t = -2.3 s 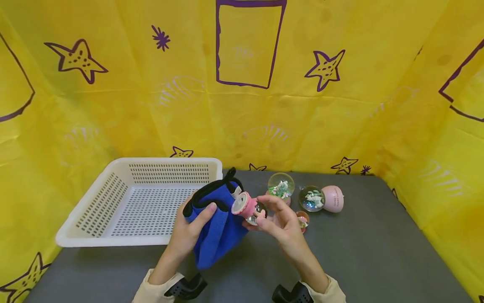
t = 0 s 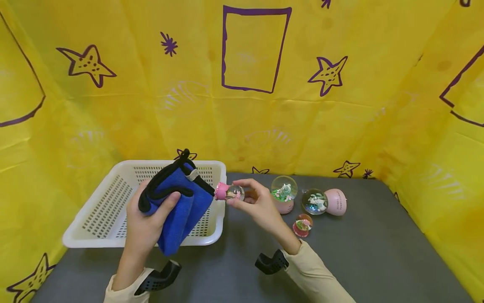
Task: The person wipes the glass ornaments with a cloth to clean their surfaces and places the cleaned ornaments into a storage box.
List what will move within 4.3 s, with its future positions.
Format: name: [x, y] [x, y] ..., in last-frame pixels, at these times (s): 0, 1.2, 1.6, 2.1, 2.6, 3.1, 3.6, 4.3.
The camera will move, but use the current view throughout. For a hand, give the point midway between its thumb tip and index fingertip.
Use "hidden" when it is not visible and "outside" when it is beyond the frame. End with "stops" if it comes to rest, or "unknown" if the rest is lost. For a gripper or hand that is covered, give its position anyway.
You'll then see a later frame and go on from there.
blue cloth with black trim: [178, 202] [168, 199] [158, 197] [159, 197] [160, 198] [160, 199] [162, 199] [172, 200]
small snow globe with bright pink base: [230, 193] [208, 188] [201, 192] [202, 196] [204, 198] stops
left hand: [169, 191] [160, 187] [149, 187] [149, 187] [150, 188] [150, 188] [152, 189] [162, 190]
right hand: [228, 195] [200, 193] [196, 193] [195, 196] [197, 195] [195, 194] [208, 189] [240, 205]

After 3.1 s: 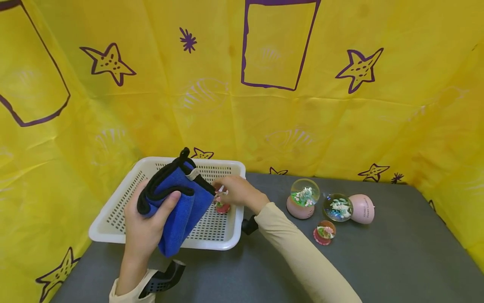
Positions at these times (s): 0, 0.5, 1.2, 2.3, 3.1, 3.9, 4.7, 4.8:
blue cloth with black trim: [177, 202] [179, 202] [189, 203] [205, 208] [217, 213] [227, 216] [244, 228] [248, 227]
small snow globe with pink scalloped base: [324, 232] [324, 232] [324, 232] [326, 233] [321, 231] [285, 229] [279, 226] [278, 228]
left hand: [168, 190] [169, 191] [179, 192] [199, 194] [213, 198] [224, 205] [249, 222] [253, 225]
right hand: [211, 195] [225, 191] [258, 210] [316, 223] [317, 232] [283, 227] [270, 226] [269, 228]

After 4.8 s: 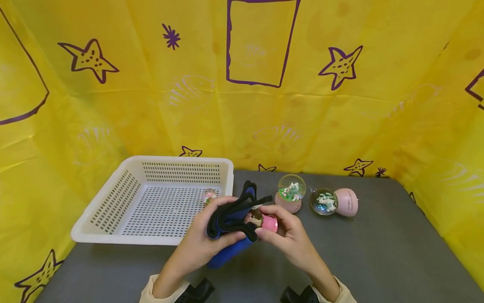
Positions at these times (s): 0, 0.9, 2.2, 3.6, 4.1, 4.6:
blue cloth with black trim: [233, 222] [233, 227] [230, 228] [223, 234] stops
small snow globe with pink scalloped base: [262, 221] [258, 227] [255, 218] [250, 229] stops
right hand: [255, 222] [252, 231] [255, 218] [248, 231] stops

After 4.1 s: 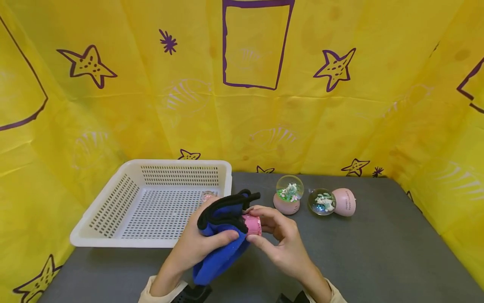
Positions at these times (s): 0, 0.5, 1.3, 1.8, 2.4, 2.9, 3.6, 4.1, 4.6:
left hand: [232, 219] [231, 221] [234, 225] [233, 227] [234, 231] [234, 226] stops
right hand: [247, 228] [246, 229] [250, 230] [254, 219] [254, 219] [254, 227] [254, 222] [255, 226] [254, 229]

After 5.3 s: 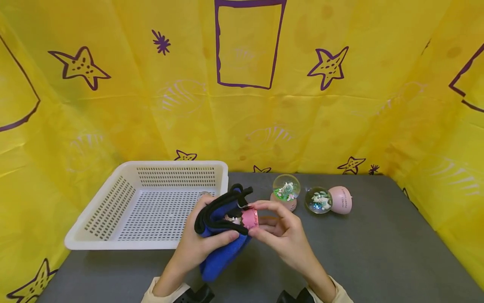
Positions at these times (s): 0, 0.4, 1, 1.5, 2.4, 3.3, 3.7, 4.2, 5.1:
small snow globe with pink scalloped base: [243, 220] [246, 222] [251, 218] [249, 223] [246, 232] [250, 223] [252, 221] [261, 223] [258, 221]
left hand: [228, 223] [226, 217] [229, 218] [226, 216] [223, 217] [227, 227] [226, 231] [217, 217] [215, 212]
right hand: [250, 222] [251, 228] [249, 216] [250, 226] [251, 239] [253, 222] [254, 213] [266, 207] [258, 215]

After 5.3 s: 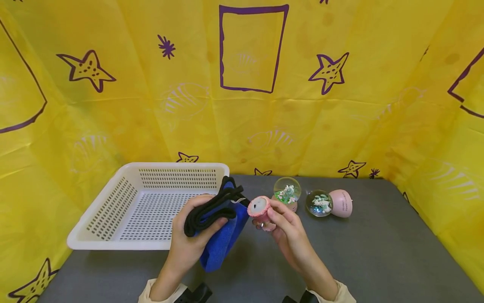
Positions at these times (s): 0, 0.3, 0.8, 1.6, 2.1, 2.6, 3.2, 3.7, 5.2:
small snow globe with pink scalloped base: [262, 214] [264, 211] [259, 217] [254, 228] [255, 222] [254, 230] [249, 222] [254, 218] [252, 223]
left hand: [218, 211] [217, 211] [211, 204] [228, 214] [230, 217] [228, 215] [227, 214] [233, 218] [231, 217]
right hand: [261, 210] [265, 208] [256, 218] [246, 233] [247, 227] [246, 234] [246, 226] [250, 220] [248, 228]

